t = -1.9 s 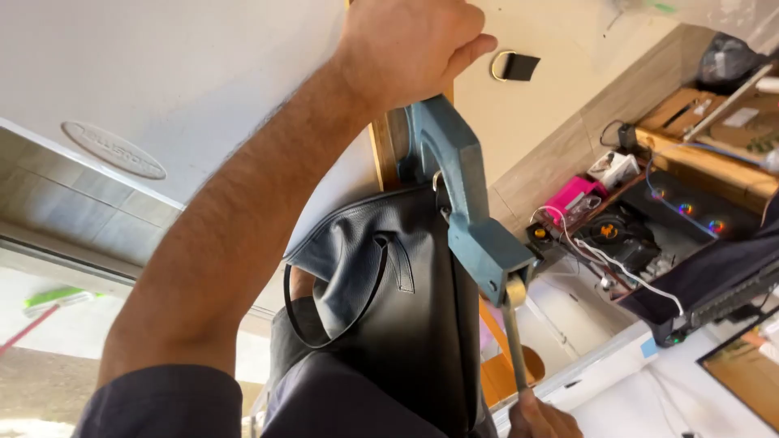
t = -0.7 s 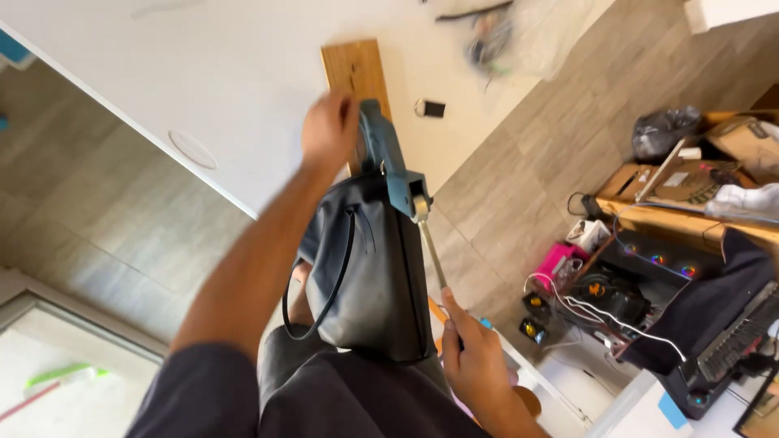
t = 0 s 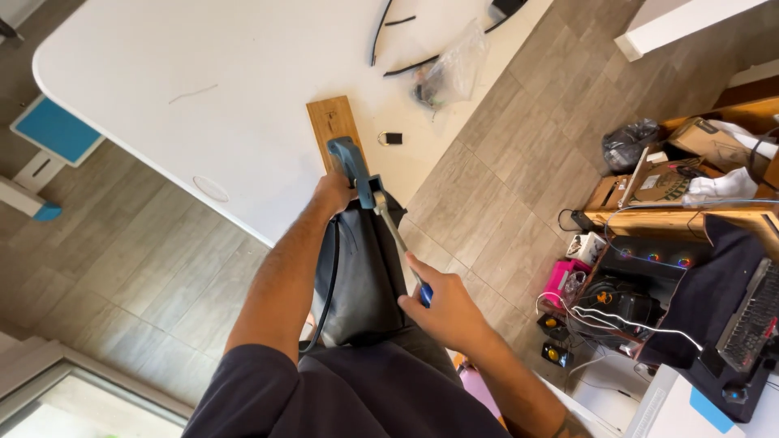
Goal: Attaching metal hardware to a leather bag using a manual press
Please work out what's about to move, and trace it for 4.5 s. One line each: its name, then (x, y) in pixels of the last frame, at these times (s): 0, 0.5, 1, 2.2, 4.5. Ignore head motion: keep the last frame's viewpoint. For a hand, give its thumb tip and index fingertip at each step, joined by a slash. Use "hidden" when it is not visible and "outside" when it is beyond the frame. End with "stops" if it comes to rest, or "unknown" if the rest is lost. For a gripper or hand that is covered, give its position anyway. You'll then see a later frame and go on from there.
black leather bag: (362, 274) (365, 270) (367, 268) (368, 280) (717, 401)
blue-handled press lever: (403, 249) (397, 124) (384, 100) stops
left hand: (363, 196)/(352, 193) (363, 190)/(355, 186) (361, 194)/(356, 189) (373, 206)/(356, 204) outside
right hand: (410, 294)/(408, 255) (397, 74)/(373, 91) (422, 160)/(413, 161) (372, 201)/(377, 199) outside

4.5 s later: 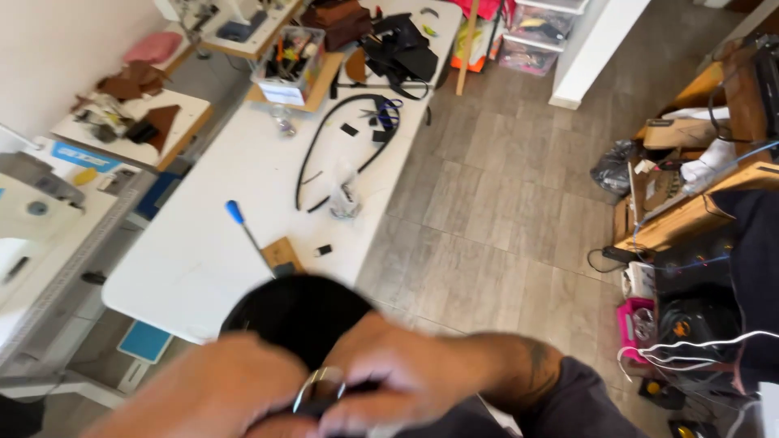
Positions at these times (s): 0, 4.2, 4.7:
black leather bag: (298, 328) hidden outside
right hand: (339, 415)/(324, 408) outside outside

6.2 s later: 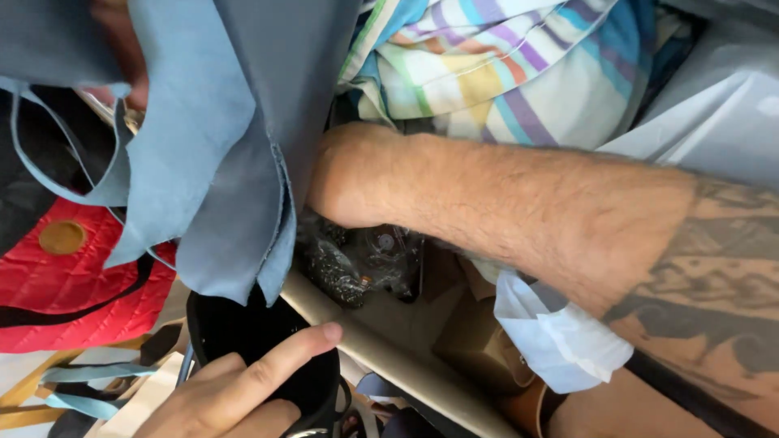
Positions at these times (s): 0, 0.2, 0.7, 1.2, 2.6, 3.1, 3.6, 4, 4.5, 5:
black leather bag: (262, 353) (262, 348) (259, 345) (251, 348) hidden hidden hidden outside hidden hidden
left hand: (279, 421)/outside (280, 425)/outside (283, 419)/outside (298, 423)/(270, 435) unknown
right hand: (334, 201)/(325, 202) (338, 188)/(331, 187) (330, 205)/(326, 205) (308, 256)/(306, 245) unknown

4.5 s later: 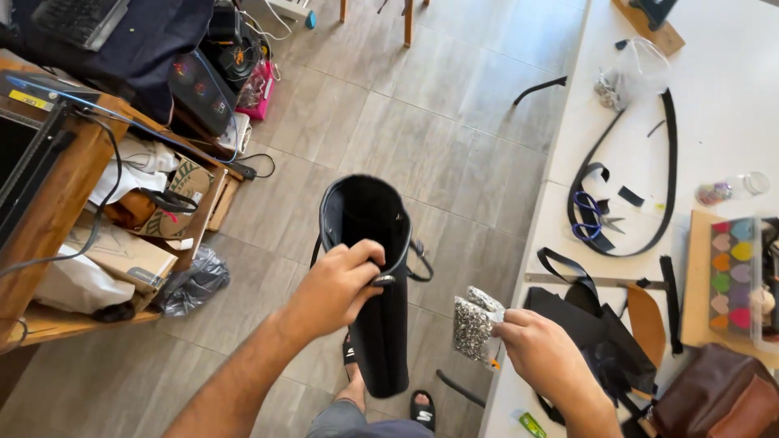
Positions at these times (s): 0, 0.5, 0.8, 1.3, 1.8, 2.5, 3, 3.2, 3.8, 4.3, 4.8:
black leather bag: (371, 280) (384, 105) (451, 20) outside outside outside outside outside outside outside outside
larger plastic bag of rivets: (472, 326) (479, 254) (523, 156) (581, 54) outside outside outside outside (713, 44) stops
small orange clip: (494, 363) (487, 285) (521, 180) (573, 70) outside outside outside outside (731, 8) (722, 32) (722, 32)
left hand: (380, 284)/(371, 281) (392, 96)/(387, 86) outside outside outside outside outside outside outside outside outside
right hand: (510, 341)/(494, 339) (505, 251)/(494, 255) (537, 169)/(531, 172) (599, 55)/(590, 60) outside outside outside outside (691, 37)/(681, 46) (691, 3)/(673, 6) (690, 4)/outside

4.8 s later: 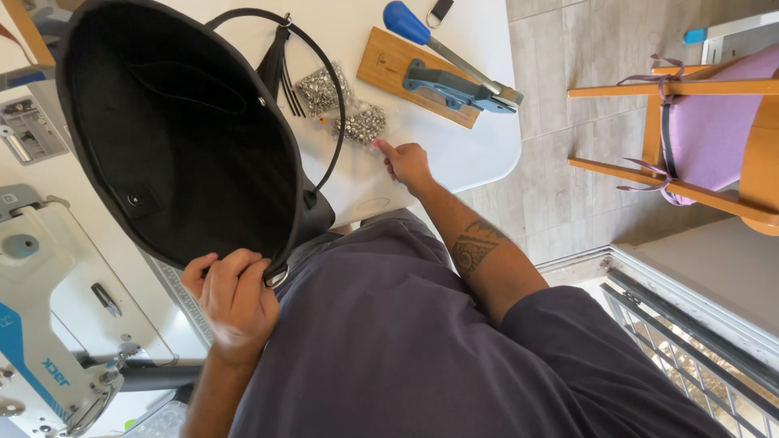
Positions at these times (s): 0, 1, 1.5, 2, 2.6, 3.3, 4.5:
black leather bag: (189, 140) (160, 149) (155, 147) (146, 141) (156, 140) (144, 136) (143, 139)
larger plastic bag of rivets: (321, 90) (321, 90) (321, 90) (321, 90) (317, 89) (314, 26) (326, 53)
small pink clip: (379, 145) (403, 141) (410, 140) stops
left hand: (245, 262)/(269, 267) (206, 261)/(240, 267) (205, 262)/(235, 270) (210, 252)/(237, 265) (200, 275)/(231, 264) (194, 270)/(228, 259) (204, 250)/(227, 260)
right hand: (383, 144)/(385, 163) (400, 127)/(417, 120) (322, 116)/(318, 134) (419, 155)/(435, 147) (329, 80)/(337, 79) (340, 56)/(328, 54) (325, 92)/(332, 103)

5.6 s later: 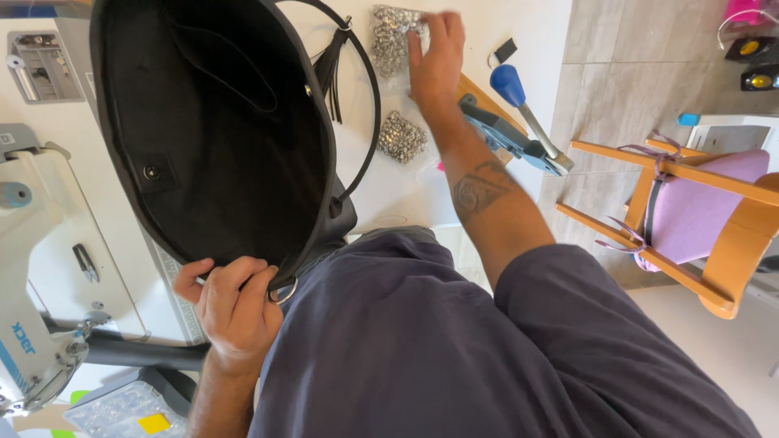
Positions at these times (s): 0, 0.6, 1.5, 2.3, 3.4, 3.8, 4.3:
black leather bag: (213, 134) (209, 134) (197, 134) (186, 135) (230, 164) (255, 187) (259, 200)
left hand: (241, 274)/(273, 270) (244, 269)/(274, 272) (231, 227)/(242, 228) (242, 180)/(233, 174) (266, 233)/(279, 248) (280, 298)/(291, 297) (272, 309)/(280, 308)
right hand: (406, 40)/(418, 20) (388, 78)/(392, 87) (398, 89)/(398, 93) (272, 190)/(273, 191) (301, 221)/(296, 219) (332, 272)/(332, 268) (329, 294)/(330, 280)

